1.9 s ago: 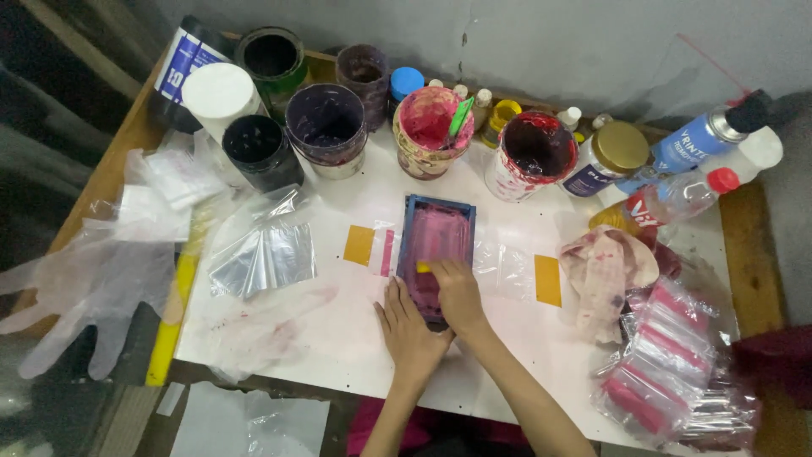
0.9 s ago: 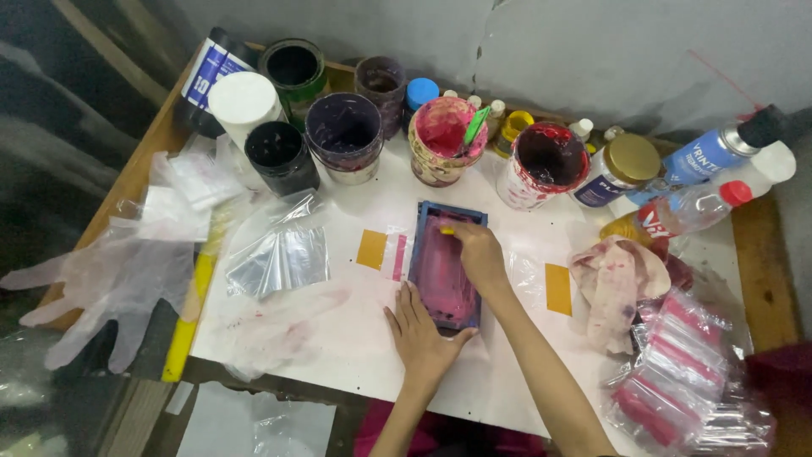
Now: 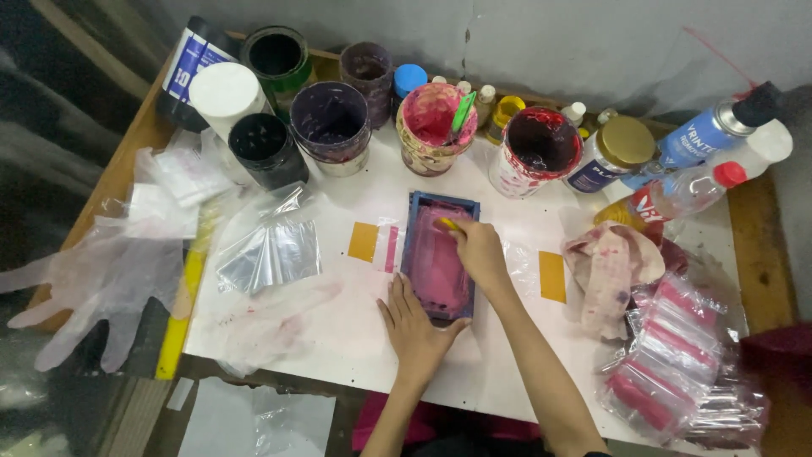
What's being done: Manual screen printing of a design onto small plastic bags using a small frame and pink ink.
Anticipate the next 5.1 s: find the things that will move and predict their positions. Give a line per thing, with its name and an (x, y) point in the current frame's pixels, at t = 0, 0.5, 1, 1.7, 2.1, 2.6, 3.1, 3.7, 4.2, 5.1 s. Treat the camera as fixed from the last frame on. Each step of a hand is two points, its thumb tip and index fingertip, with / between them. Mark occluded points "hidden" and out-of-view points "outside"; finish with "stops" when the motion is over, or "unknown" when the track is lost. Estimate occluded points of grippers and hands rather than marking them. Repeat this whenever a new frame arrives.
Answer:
small yellow squeegee: (450, 225) (432, 285) (435, 247) (433, 238) (434, 275) (433, 257) (437, 210) (430, 279) (441, 221) (438, 219)
left hand: (473, 320)/(400, 275) (454, 322)/(404, 276) (471, 316)/(402, 275) (474, 317)/(401, 275) (458, 320)/(403, 276) (473, 317)/(401, 275) (473, 317)/(401, 274) (457, 319)/(405, 276) (472, 317)/(402, 275) (472, 316)/(401, 274)
right hand: (454, 230)/(446, 218) (450, 301)/(429, 281) (458, 263)/(438, 240) (449, 250)/(436, 232) (450, 281)/(438, 272) (441, 259)/(441, 264) (449, 212)/(441, 210) (449, 286)/(433, 278) (458, 220)/(436, 212) (462, 231)/(435, 212)

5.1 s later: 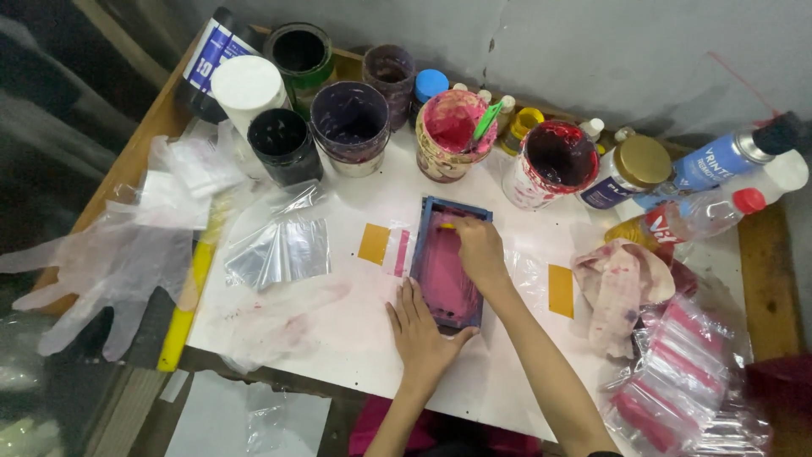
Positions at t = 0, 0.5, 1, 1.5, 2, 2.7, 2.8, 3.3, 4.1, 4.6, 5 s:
small yellow squeegee: (449, 227) (445, 216) (443, 242) (446, 223) (439, 243) (435, 296) (435, 303) (468, 234) (446, 253) (453, 230) (442, 295)
left hand: (480, 327)/(411, 280) (479, 327)/(411, 280) (478, 326)/(411, 281) (478, 327)/(411, 281) (476, 326)/(412, 281) (445, 336)/(413, 286) (445, 334)/(411, 287) (481, 331)/(408, 282) (477, 327)/(412, 281) (481, 329)/(412, 280) (456, 337)/(412, 282)
right hand: (473, 240)/(446, 220) (467, 231)/(452, 220) (466, 254)/(440, 240) (465, 245)/(446, 220) (457, 255)/(440, 234) (450, 302)/(434, 297) (451, 308)/(436, 305) (477, 241)/(463, 228) (460, 264)/(448, 247) (472, 239)/(452, 223) (455, 309)/(440, 293)

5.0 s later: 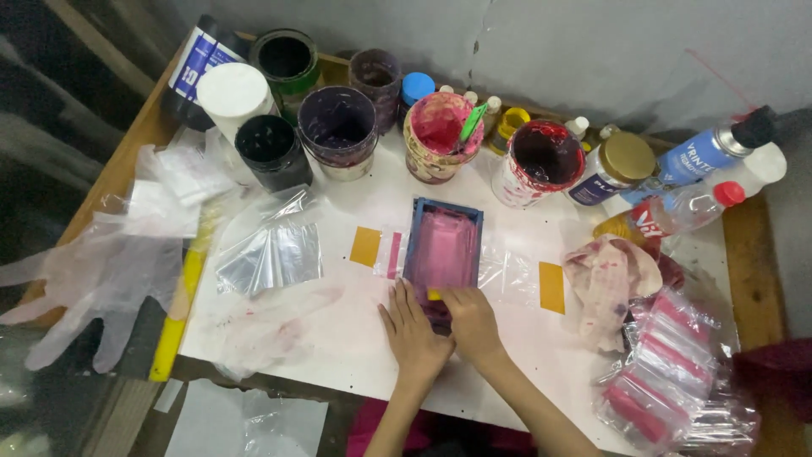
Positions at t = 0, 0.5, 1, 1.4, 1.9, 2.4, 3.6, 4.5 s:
small yellow squeegee: (435, 294) (440, 241) (445, 229) (427, 282) (450, 223) (441, 298) (437, 236) (436, 270)
left hand: (451, 336)/(405, 283) (471, 327)/(404, 282) (474, 327)/(404, 281) (450, 332)/(406, 283) (475, 325)/(405, 281) (457, 330)/(405, 283) (474, 326)/(405, 281) (468, 326)/(404, 282)
right hand: (449, 308)/(433, 292) (458, 254)/(440, 235) (463, 238)/(438, 220) (441, 293)/(425, 279) (467, 234)/(446, 220) (458, 314)/(435, 297) (453, 248)/(434, 234) (455, 282)/(436, 268)

